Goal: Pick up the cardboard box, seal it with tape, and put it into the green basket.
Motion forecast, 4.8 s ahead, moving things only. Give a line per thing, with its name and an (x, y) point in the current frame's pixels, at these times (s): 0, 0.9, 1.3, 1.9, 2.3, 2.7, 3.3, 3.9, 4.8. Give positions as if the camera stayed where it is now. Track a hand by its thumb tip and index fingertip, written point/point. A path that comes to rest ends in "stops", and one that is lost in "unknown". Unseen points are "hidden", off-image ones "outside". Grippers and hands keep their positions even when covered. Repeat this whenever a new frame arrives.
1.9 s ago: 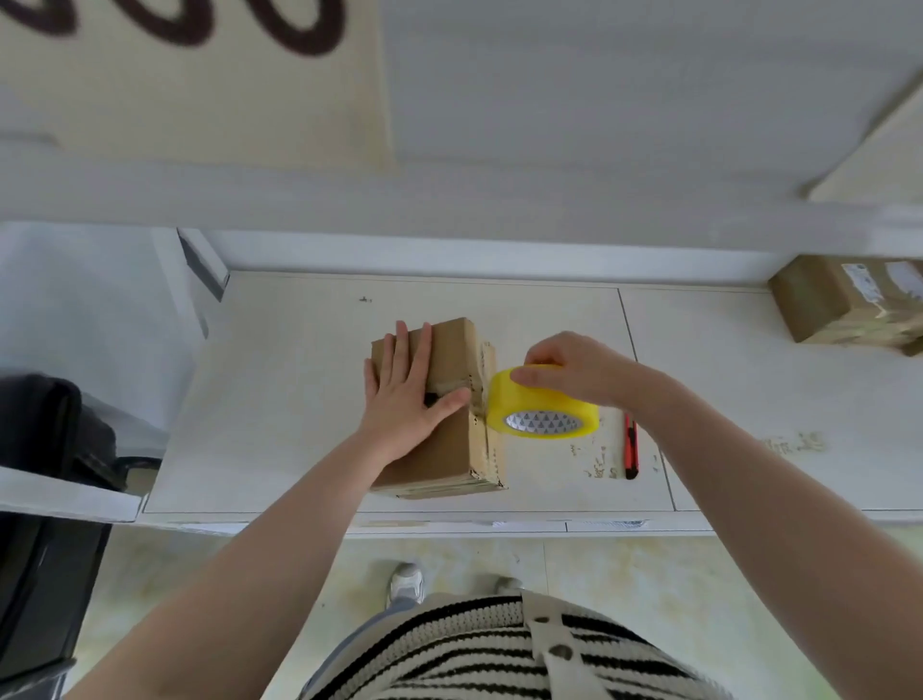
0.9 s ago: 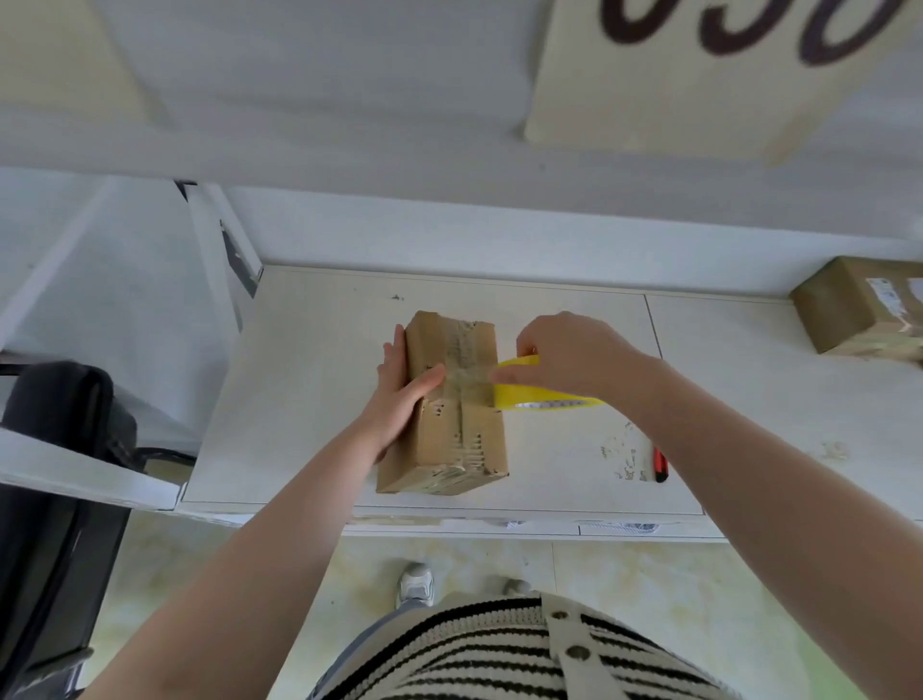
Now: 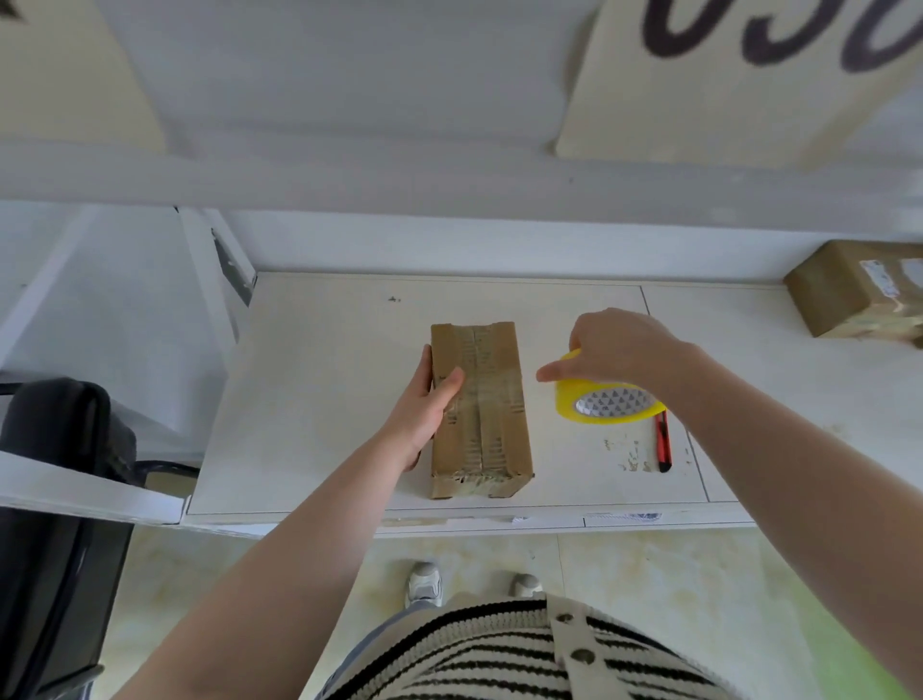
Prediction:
cardboard box with white labels: (480, 410) (479, 410) (453, 407) (441, 404) (498, 407) (480, 407) (472, 407) stops
yellow tape roll: (609, 390) (584, 433) (545, 418) (555, 392) (557, 379) (620, 384) (580, 404) (578, 410) (572, 421)
left hand: (462, 369)/(445, 342) (515, 370)/(496, 317) (493, 370)/(456, 307) (477, 375)/(419, 306) (486, 381)/(436, 335) (455, 393)/(422, 350) (434, 405)/(420, 361) (486, 382)/(463, 331) (543, 392)/(462, 333)
right hand: (529, 371)/(580, 360) (518, 397)/(580, 405) (519, 380)/(552, 407) (511, 359)/(555, 375) (532, 358)/(563, 379) (566, 364)/(616, 368) (533, 384)/(580, 391) (535, 387)/(580, 394) (556, 389)/(582, 413)

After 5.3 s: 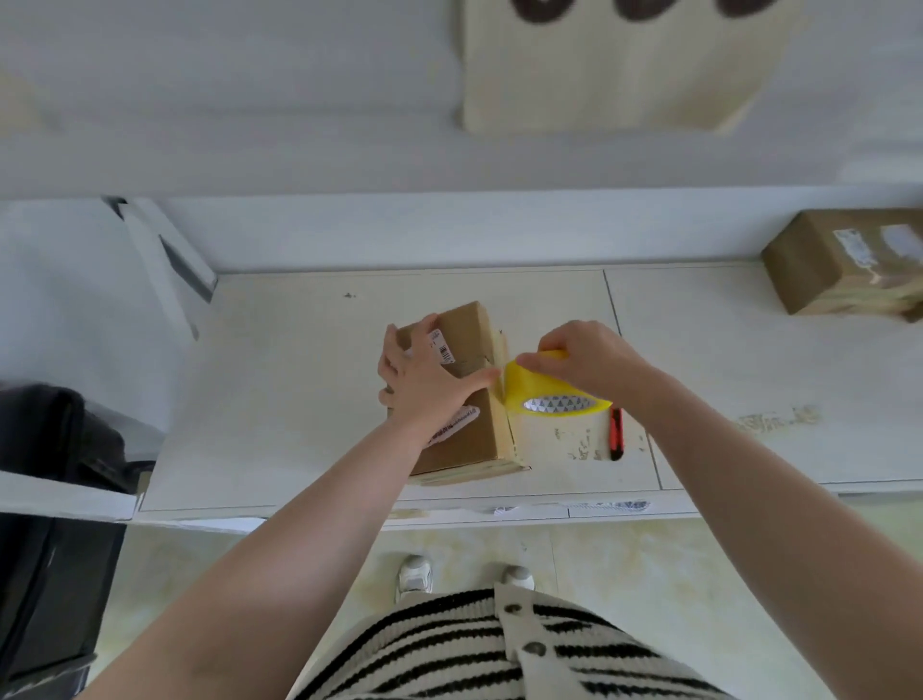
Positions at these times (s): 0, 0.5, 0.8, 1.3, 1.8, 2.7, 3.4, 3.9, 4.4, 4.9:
cardboard box with white labels: (459, 395) (459, 399) (452, 399) (431, 405) (431, 398) (432, 397) (397, 398) (391, 399) (423, 406) (422, 408)
yellow tape roll: (557, 387) (512, 362) (494, 365) (432, 366) (519, 369) (521, 397) (485, 394) (449, 377) (420, 379) (445, 376)
left hand: (501, 372)/(439, 317) (448, 365)/(431, 331) (432, 356)/(408, 329) (398, 376)/(402, 351) (399, 369)/(395, 345) (442, 359)/(426, 310) (407, 362)/(368, 308) (382, 365)/(336, 331) (382, 385)/(372, 359) (386, 387)/(387, 364)
right hand: (517, 352)/(555, 377) (463, 343)/(511, 350) (434, 345)/(487, 353) (376, 333)/(410, 340) (454, 346)/(520, 341) (462, 375)/(508, 376) (453, 352)/(498, 371) (412, 339)/(447, 358) (404, 348)/(442, 365) (398, 347)/(438, 360)

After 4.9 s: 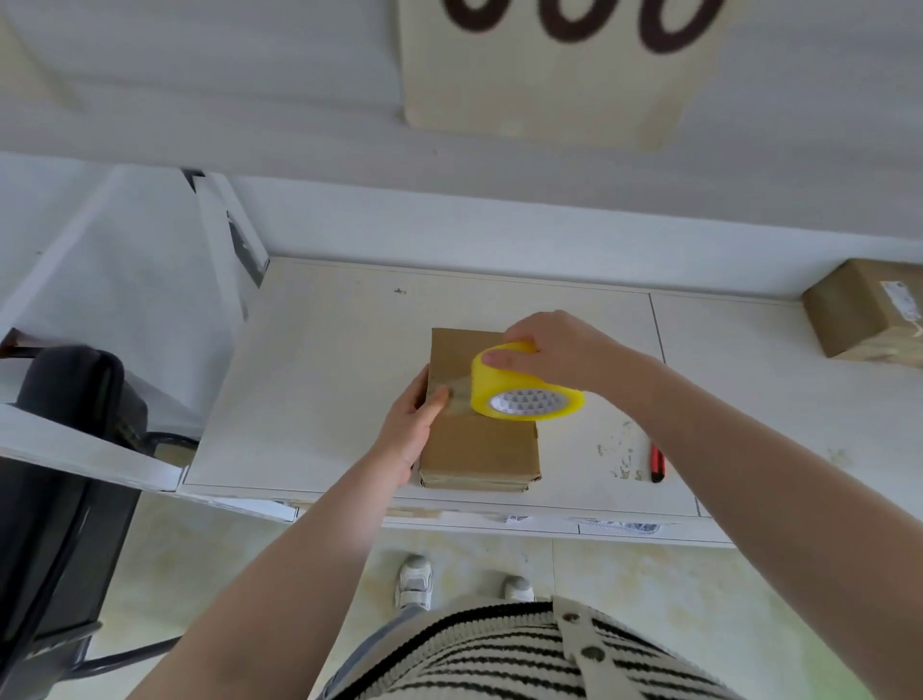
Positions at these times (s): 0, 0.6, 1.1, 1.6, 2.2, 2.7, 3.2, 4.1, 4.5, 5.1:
cardboard box with white labels: (479, 411) (485, 409) (493, 411) (491, 408) (499, 407) stops
yellow tape roll: (526, 384) (591, 422) (585, 427) (582, 429) (604, 426) (601, 427) stops
red utility knife: (656, 459) (656, 459) (656, 459) (656, 459) (656, 459) (656, 459) (669, 436) (604, 428) (612, 441) (665, 397)
left hand: (448, 387)/(446, 364) (448, 386)/(448, 362) (488, 383)/(477, 328) (508, 386)/(487, 331) (531, 399)/(487, 333) stops
right hand: (480, 349)/(516, 367) (535, 403)/(582, 409) (534, 404)/(565, 407) (531, 405)/(556, 399) (557, 398)/(596, 413) (564, 379)/(587, 396) (670, 439)/(670, 431) (569, 408)/(578, 423) (587, 430)/(605, 430) (655, 378)/(641, 393)

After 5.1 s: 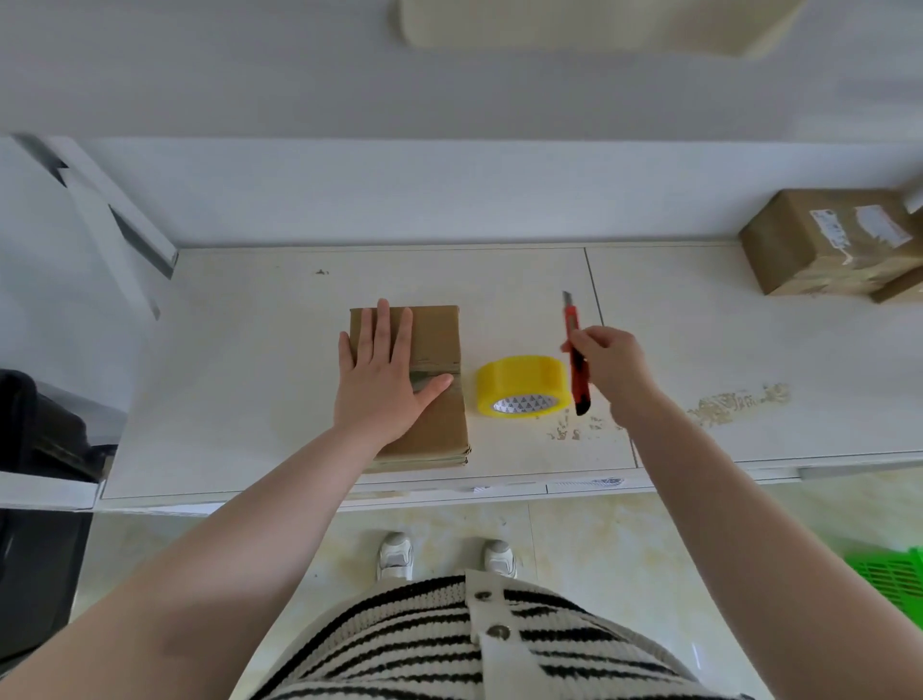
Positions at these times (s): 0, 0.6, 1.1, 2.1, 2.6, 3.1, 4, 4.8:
yellow tape roll: (522, 387) (522, 387) (524, 394) (574, 416) (535, 375) (524, 355) (547, 373) (525, 365)
red utility knife: (575, 355) (567, 397) stops
left hand: (445, 371)/(401, 308) (445, 371)/(401, 308) (445, 373)/(402, 308) (447, 372)/(404, 307) (521, 350)/(511, 326) (519, 320)/(518, 325) (549, 332)/(550, 314) (521, 311)/(515, 311)
right hand: (575, 336)/(561, 353) (501, 336)/(494, 326) (486, 387)/(480, 384) (539, 366)/(546, 371) (542, 346)/(533, 338) (530, 337)/(528, 311) (556, 325)/(556, 331) (549, 307)/(574, 300)

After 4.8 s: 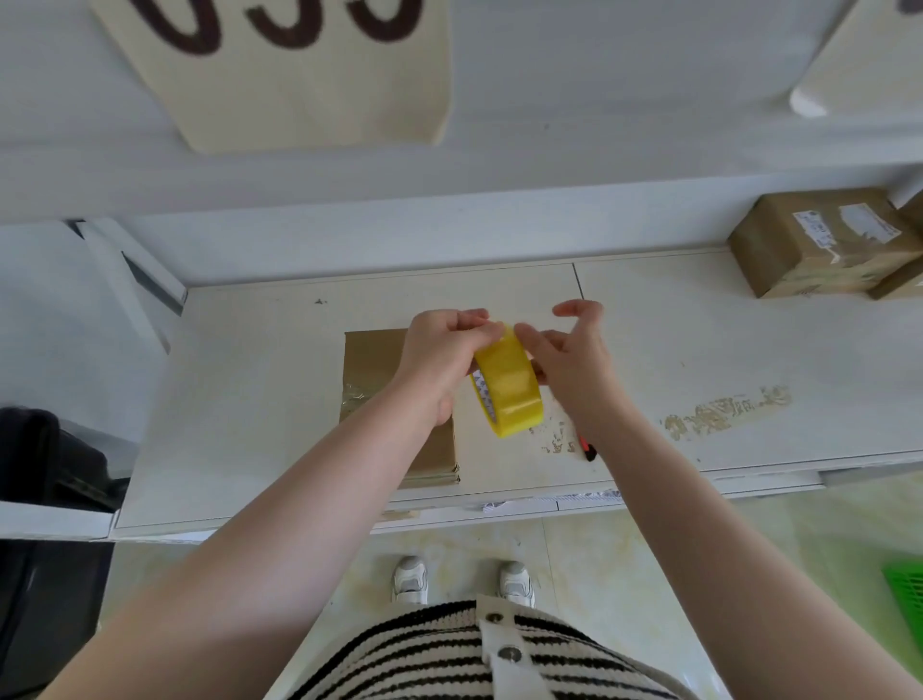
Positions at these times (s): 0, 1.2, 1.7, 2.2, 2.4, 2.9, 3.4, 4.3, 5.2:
cardboard box with white labels: (398, 407) (398, 407) (389, 404) (393, 404) (393, 406) (393, 407) (384, 398) (389, 393) (605, 394)
yellow tape roll: (505, 380) (509, 391) (485, 389) stops
left hand: (498, 329)/(491, 329) (385, 378)/(335, 356) (382, 389)/(356, 385) (377, 389)/(353, 389) (367, 393)/(344, 378) (413, 376)/(379, 322) (374, 343)/(372, 352) (398, 356)/(380, 313) (604, 357)/(566, 284)
right hand: (524, 323)/(548, 315) (535, 403)/(553, 398) (414, 406)/(429, 375) (436, 380)/(436, 398) (436, 379)/(440, 393) (433, 383)/(430, 396) (397, 369)/(428, 360) (423, 364)/(421, 388) (650, 383)/(644, 387)

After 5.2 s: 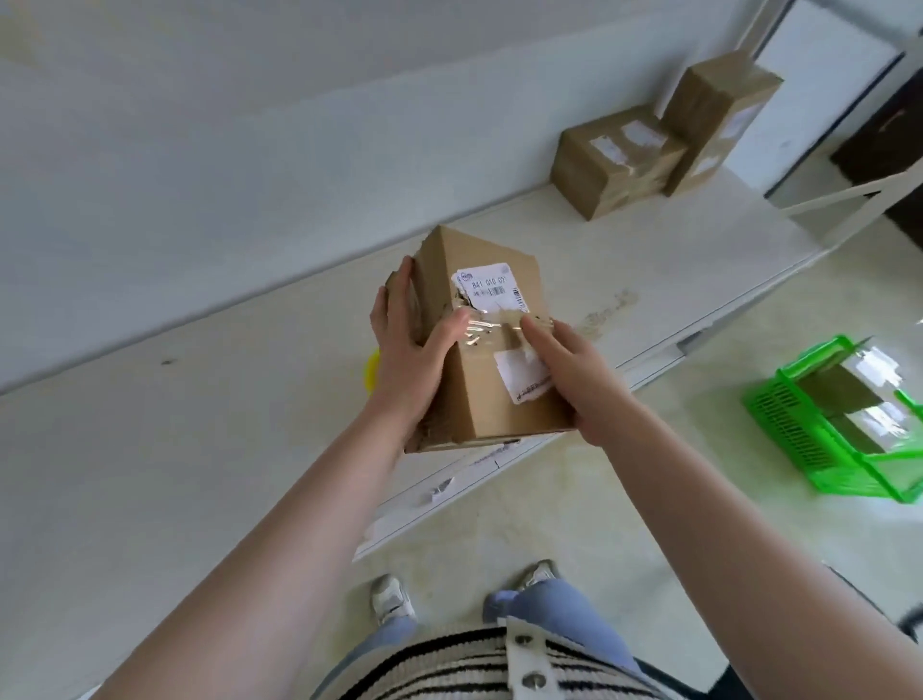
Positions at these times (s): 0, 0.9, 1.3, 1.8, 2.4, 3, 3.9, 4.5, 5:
cardboard box with white labels: (483, 342) (911, 359) outside outside outside outside outside outside outside
left hand: (468, 308)/(413, 254) (918, 330)/(877, 331) outside outside outside (886, 374)/(843, 339) (888, 373)/(850, 336) (920, 351)/(898, 340) outside
right hand: (519, 319)/(518, 326) outside/(922, 369) outside outside outside outside (917, 408)/outside outside outside

